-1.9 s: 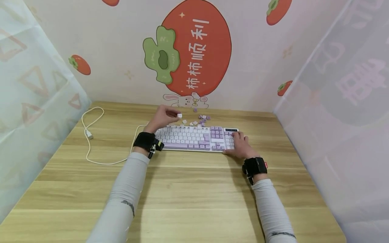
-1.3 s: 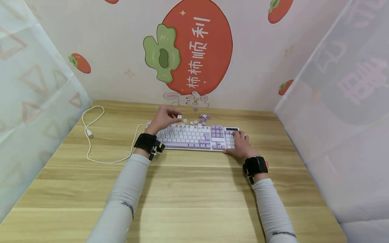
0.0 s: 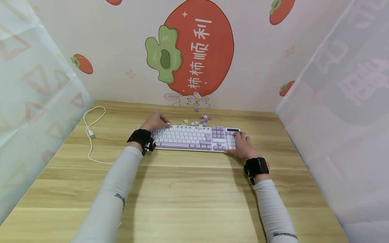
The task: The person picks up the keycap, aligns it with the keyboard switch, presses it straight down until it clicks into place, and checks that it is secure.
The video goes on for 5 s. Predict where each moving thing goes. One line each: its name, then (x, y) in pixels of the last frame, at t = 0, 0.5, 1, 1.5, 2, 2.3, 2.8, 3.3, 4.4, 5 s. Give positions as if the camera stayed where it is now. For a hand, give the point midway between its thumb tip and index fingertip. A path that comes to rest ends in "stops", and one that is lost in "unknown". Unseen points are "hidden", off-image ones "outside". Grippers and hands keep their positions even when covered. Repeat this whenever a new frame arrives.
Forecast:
left hand: (166, 125) (165, 124) (165, 125) (163, 125) (160, 128) (163, 126) (178, 122) (181, 126) (188, 123) (185, 123)

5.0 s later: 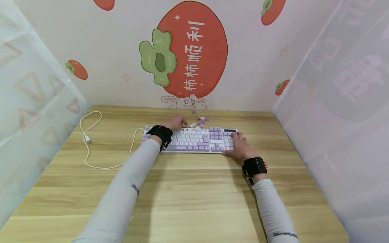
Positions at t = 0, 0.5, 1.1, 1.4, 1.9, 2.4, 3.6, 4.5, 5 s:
white keycap: hidden hidden (179, 122) (173, 125) (170, 127) hidden hidden hidden hidden
white keycap: (191, 126) (191, 126) (191, 126) (191, 126) (191, 126) (191, 126) (190, 125) (181, 120) (179, 118)
left hand: (182, 125) (180, 124) (177, 122) (170, 126) (165, 129) (164, 128) (187, 126) (179, 120) (180, 118)

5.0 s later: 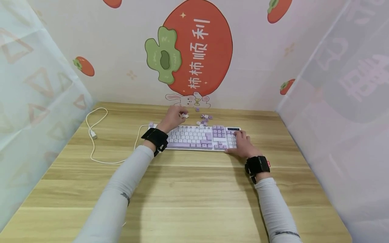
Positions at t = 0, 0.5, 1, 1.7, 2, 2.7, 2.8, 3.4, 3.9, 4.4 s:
white keycap: (183, 115) (181, 118) (177, 122) (183, 122) (198, 123) (207, 127) (206, 127) hidden hidden hidden
left hand: (184, 115) (182, 119) (178, 124) (183, 121) (194, 123) (205, 126) (205, 126) (203, 130) (207, 130) (217, 135)

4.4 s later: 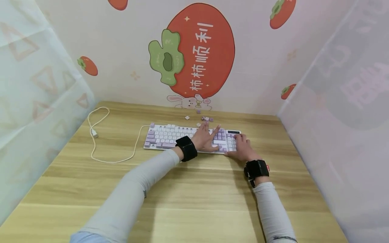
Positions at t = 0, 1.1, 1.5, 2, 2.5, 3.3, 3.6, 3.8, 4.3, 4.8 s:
white keycap: (187, 117) (187, 118) (187, 118) (185, 120) (192, 124) (196, 124) (195, 122) (197, 119) (192, 121) (170, 122)
left hand: (217, 137) (190, 121) (183, 120) (182, 120) (182, 121) (194, 125) (195, 122) (196, 121) (192, 122) (168, 121)

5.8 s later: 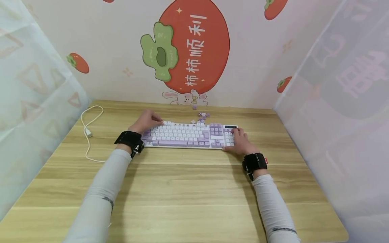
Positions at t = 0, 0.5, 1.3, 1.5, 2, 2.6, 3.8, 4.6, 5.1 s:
white keycap: (193, 122) (193, 122) (193, 122) (193, 122) (193, 122) (193, 122) (193, 121) (185, 110) (187, 109)
left hand: (160, 122) (157, 122) (156, 122) (155, 123) (155, 125) (158, 123) (187, 124) (185, 108) (186, 108)

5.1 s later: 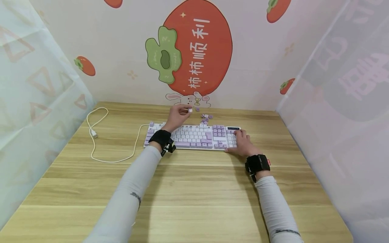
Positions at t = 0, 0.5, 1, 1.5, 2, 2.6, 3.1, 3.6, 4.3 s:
white keycap: (190, 110) (183, 112) (160, 117) (156, 119) (159, 122) (160, 123) (160, 123) hidden hidden
left hand: (189, 110) (183, 112) (161, 116) (153, 119) (157, 124) (157, 123) (157, 123) (154, 126) (154, 126)

